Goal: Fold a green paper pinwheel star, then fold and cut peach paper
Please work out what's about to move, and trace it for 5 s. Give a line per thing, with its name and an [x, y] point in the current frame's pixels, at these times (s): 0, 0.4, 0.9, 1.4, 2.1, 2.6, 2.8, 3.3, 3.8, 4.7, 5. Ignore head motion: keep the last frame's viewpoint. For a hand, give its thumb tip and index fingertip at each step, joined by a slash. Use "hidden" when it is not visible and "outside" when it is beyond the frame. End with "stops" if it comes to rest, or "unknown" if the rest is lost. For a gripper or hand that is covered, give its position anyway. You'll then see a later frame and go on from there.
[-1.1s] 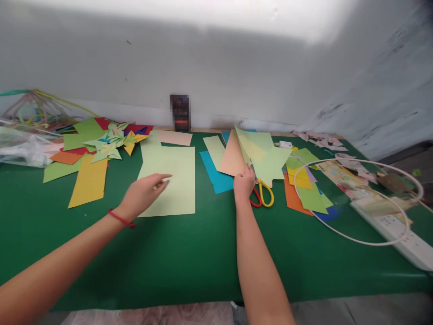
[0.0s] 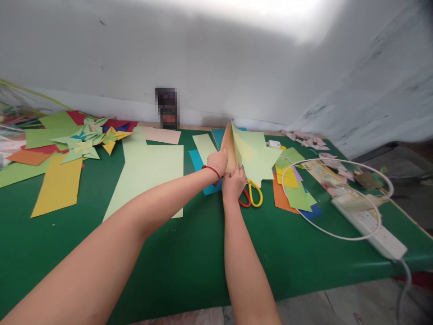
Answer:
peach paper sheet: [229, 148] [228, 147] [237, 119] [176, 184] [148, 182] [154, 186] [154, 183] [159, 184] [160, 188] [169, 188] [169, 187]
left hand: [224, 161]/[225, 154] [230, 150]/[230, 151] [233, 115]/[231, 122] [144, 182]/[145, 179] [122, 185]/[129, 181] [123, 197]/[133, 196] [118, 190]/[129, 193] [127, 197]/[128, 201] [126, 199]/[130, 199] [161, 217]/[168, 197] [165, 218]/[170, 196]
right hand: [232, 174]/[238, 163] [235, 168]/[235, 163] [232, 172]/[233, 164] [225, 175]/[225, 168] [178, 196]/[174, 198] [182, 186]/[195, 195] [183, 187]/[193, 194] [183, 187]/[190, 192] [186, 191]/[192, 198] stops

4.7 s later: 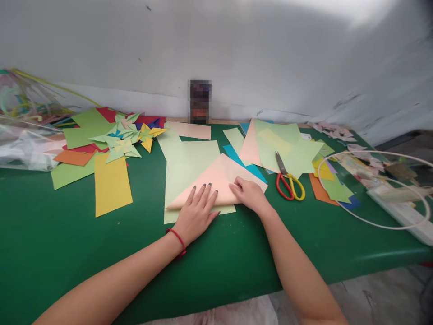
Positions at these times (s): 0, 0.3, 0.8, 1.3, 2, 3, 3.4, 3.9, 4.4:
left hand: [218, 211]/[219, 192] [221, 213]/[219, 191] [213, 204]/[215, 192] [212, 201]/[216, 185] stops
right hand: [232, 185]/[236, 190] [231, 185]/[236, 190] [232, 185]/[237, 191] [232, 185]/[238, 191] [232, 185]/[238, 191] [219, 193]/[216, 188] [215, 200]/[213, 206] [248, 201]/[246, 208] [262, 189]/[258, 198]

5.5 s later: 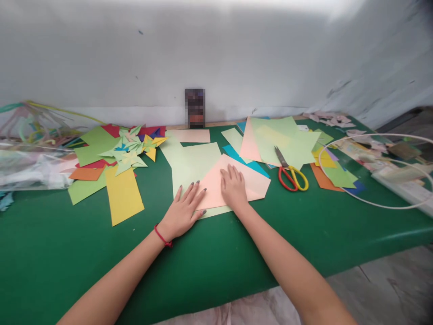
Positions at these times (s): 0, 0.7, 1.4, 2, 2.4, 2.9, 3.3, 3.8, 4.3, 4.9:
light green paper sheet: [196, 172] [196, 172] [196, 172] [196, 172] [199, 178] [203, 181] [204, 182] [205, 181] [198, 178] [198, 178]
peach paper sheet: [227, 184] [225, 182] [225, 178] [263, 157] [249, 158] [250, 141] [240, 148] [225, 167] [226, 176] [229, 179]
left hand: [204, 211]/[207, 191] [190, 203]/[197, 199] [200, 213]/[204, 209] [199, 213]/[201, 195] [200, 213]/[202, 198] [204, 219]/[207, 201] [204, 219]/[208, 205] [188, 200]/[191, 183] [185, 208]/[201, 196] [199, 216]/[209, 203]
right hand: [223, 179]/[221, 170] [242, 194]/[238, 189] [241, 194]/[241, 186] [258, 177]/[272, 166] [257, 175]/[258, 167] [250, 165]/[260, 153] [243, 166]/[245, 155] [246, 174]/[244, 171] [249, 186]/[247, 176] [218, 210]/[207, 201]

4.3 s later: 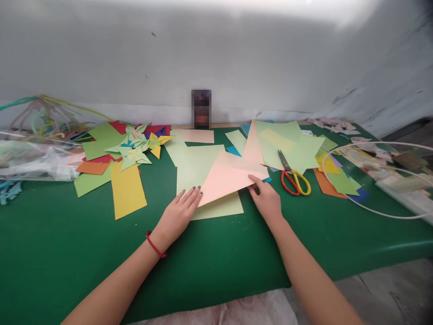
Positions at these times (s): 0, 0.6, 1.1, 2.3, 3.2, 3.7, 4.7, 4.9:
peach paper sheet: [229, 176] [232, 179] [228, 185] [205, 199] [208, 195] [209, 197] stops
left hand: [187, 205]/[203, 195] [200, 214]/[211, 202] [206, 228]/[214, 215] [191, 204]/[204, 196] [201, 227]/[216, 222] [201, 233]/[215, 224] [193, 208]/[204, 199] [192, 204]/[202, 193]
right hand: [251, 187]/[249, 177] [219, 210]/[209, 200] [255, 191]/[245, 183] [239, 192]/[230, 187] [230, 198]/[218, 192] [247, 183]/[236, 175] [242, 188]/[233, 187] [241, 187]/[232, 185]

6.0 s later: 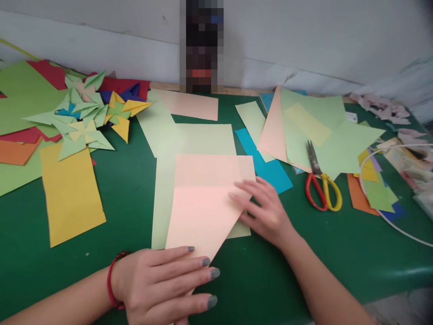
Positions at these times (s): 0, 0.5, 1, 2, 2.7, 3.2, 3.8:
peach paper sheet: [204, 203] [209, 216] [201, 212] [202, 210] [197, 216] stops
left hand: outside/[210, 296] outside unknown
right hand: [239, 210]/[231, 198] [240, 215]/[221, 205] [242, 205]/[228, 190] [257, 193]/[243, 188] [253, 196]/[239, 193] [256, 201]/[247, 199] [255, 203]/[248, 201]

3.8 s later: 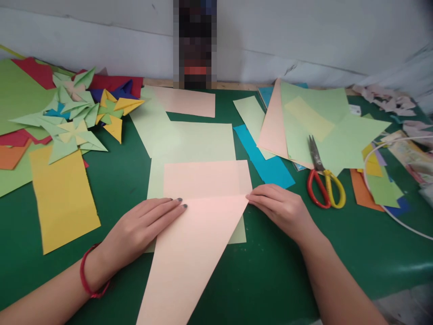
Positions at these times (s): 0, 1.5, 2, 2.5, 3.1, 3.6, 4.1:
peach paper sheet: [198, 217] [193, 170] [198, 173] [197, 169] [196, 169] [197, 169] [195, 160]
left hand: [166, 223]/[184, 210] [172, 189]/[165, 183] [178, 188]/[185, 171] [230, 209]/[232, 184] [233, 203]/[231, 184] [228, 197]/[229, 184] [214, 179]/[221, 174]
right hand: [255, 202]/[248, 201] [246, 187]/[251, 192] [244, 187]/[251, 191] [244, 187]/[252, 191] [248, 185]/[251, 184] [271, 179]/[267, 171] [284, 165]/[273, 159]

